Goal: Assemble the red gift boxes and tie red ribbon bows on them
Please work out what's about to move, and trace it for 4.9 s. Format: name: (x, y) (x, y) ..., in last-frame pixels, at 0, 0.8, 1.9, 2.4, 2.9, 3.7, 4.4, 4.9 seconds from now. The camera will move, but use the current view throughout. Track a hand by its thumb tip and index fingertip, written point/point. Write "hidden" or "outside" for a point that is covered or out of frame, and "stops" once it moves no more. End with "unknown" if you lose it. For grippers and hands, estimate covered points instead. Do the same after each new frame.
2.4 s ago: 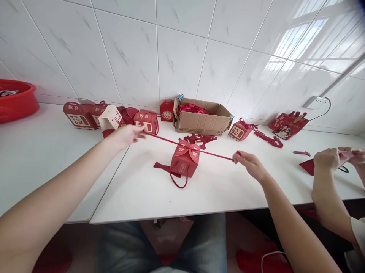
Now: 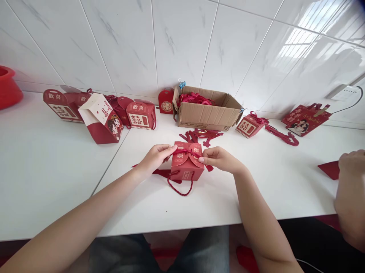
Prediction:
red satin ribbon: (187, 152) (189, 156) (202, 145) (194, 144) (195, 142) (194, 141) (195, 147) (189, 149)
left hand: (180, 146)/(167, 158) (178, 149)/(168, 158) (205, 153)/(199, 156) (199, 143)/(195, 143) (198, 145)/(196, 142) (199, 143)/(193, 135) (186, 156)/(180, 153) (196, 144)/(189, 151)
right hand: (198, 159)/(209, 166) (206, 151)/(210, 168) (232, 130)/(221, 125) (193, 151)/(195, 144) (198, 149)/(195, 150) (192, 147)/(193, 148) (196, 151)/(193, 153) (191, 154)/(187, 156)

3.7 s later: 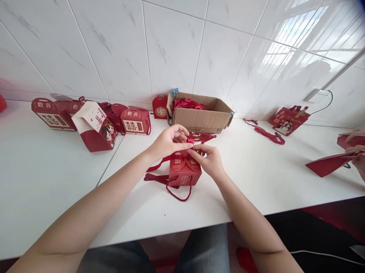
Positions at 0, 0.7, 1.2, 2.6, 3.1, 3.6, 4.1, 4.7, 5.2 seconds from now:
red gift box with cord handle: (185, 168) (184, 169) (184, 170) (184, 169) (184, 169) (184, 169) (185, 169) (183, 167) (179, 172)
red satin ribbon: (189, 145) (191, 151) (185, 152) (188, 148) (189, 148) (190, 147) (188, 149) (187, 149) (189, 153)
left hand: (194, 146)/(188, 139) (182, 159)/(176, 157) (190, 147)/(185, 154) (192, 146)/(187, 147) (190, 158)/(191, 149) (191, 156)/(190, 154) (190, 153)/(188, 154) (189, 148)/(183, 147) (181, 156)/(183, 157)
right hand: (188, 151)/(188, 152) (191, 153)/(189, 156) (187, 157)/(183, 159) (186, 154)/(186, 158) (187, 152)/(188, 152) (190, 151)/(198, 144) (187, 155)/(187, 156) (189, 150)/(185, 158) (182, 170)/(180, 160)

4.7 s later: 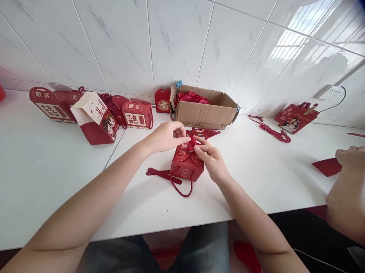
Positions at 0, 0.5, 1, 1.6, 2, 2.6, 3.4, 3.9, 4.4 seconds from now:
red gift box with cord handle: (187, 163) (182, 168) (186, 167) (186, 166) (185, 167) (185, 168) (190, 173) (191, 171) (188, 172)
red satin ribbon: (192, 144) (193, 148) (192, 150) (194, 150) (196, 152) (194, 152) (192, 158) (188, 161) (190, 165)
left hand: (193, 143)/(187, 142) (185, 152)/(186, 152) (187, 151)/(186, 152) (187, 150)/(188, 151) (186, 149)/(189, 151) (185, 148)/(189, 151) (184, 153)/(184, 158) (178, 157)/(177, 159) (180, 156)/(177, 155)
right hand: (194, 145)/(188, 154) (186, 165)/(183, 156) (196, 152)/(190, 151) (203, 145)/(202, 132) (205, 146)/(204, 152) (199, 152)/(193, 136) (200, 157)/(193, 155) (207, 161)/(191, 163) (207, 166)/(188, 170)

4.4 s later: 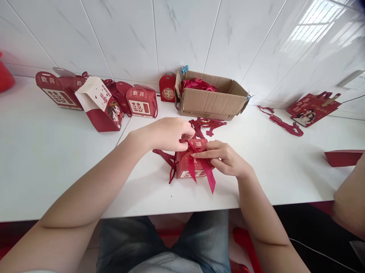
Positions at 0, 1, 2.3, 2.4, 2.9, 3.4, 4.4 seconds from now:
red satin ribbon: (194, 154) (195, 150) (191, 151) (191, 151) (188, 149) (190, 150) (192, 145)
left hand: (184, 144)/(181, 143) (193, 152)/(190, 149) (193, 145)/(183, 147) (192, 145)/(183, 147) (189, 144)/(178, 142) (189, 143)/(177, 141) (189, 148)/(165, 148)
right hand: (212, 156)/(192, 158) (208, 150)/(198, 149) (213, 155)/(193, 151) (211, 155)/(193, 151) (209, 156)/(190, 149) (210, 156)/(193, 151) (199, 148)/(198, 136)

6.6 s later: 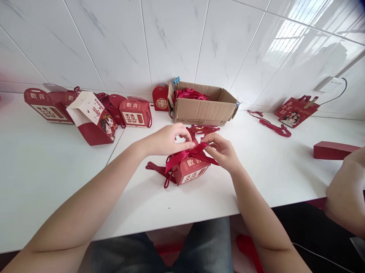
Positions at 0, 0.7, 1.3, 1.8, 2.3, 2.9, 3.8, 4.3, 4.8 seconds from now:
left hand: (195, 145)/(190, 146) (197, 152)/(190, 153) (195, 152)/(187, 154) (196, 152)/(187, 153) (182, 140)/(180, 142) (182, 151)/(177, 151) (184, 148)/(174, 149) (190, 138)/(181, 143) (184, 145)/(167, 150)
right hand: (204, 146)/(202, 145) (207, 158)/(216, 166) (202, 180)/(209, 187) (200, 184)/(208, 189) (211, 146)/(209, 148) (202, 153)/(193, 150) (204, 159)/(188, 158) (209, 153)/(198, 146) (203, 143)/(190, 145)

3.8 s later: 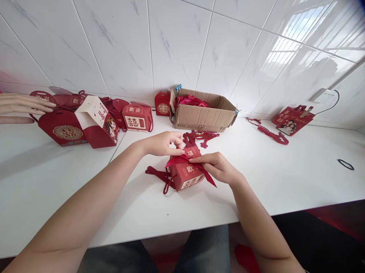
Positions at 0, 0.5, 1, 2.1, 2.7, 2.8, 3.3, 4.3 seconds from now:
red satin ribbon: (185, 159) (189, 154) (190, 153) (189, 154) (187, 154) (187, 155) (190, 156) (187, 156)
left hand: (185, 153)/(175, 155) (191, 144)/(182, 149) (185, 151)/(168, 155) unknown
right hand: (204, 165)/(189, 163) (209, 159)/(199, 152) (204, 149)/(191, 150) (197, 152)/(188, 158) (197, 152)/(187, 155) (200, 150)/(189, 152) (214, 138)/(198, 143) (195, 159)/(188, 159)

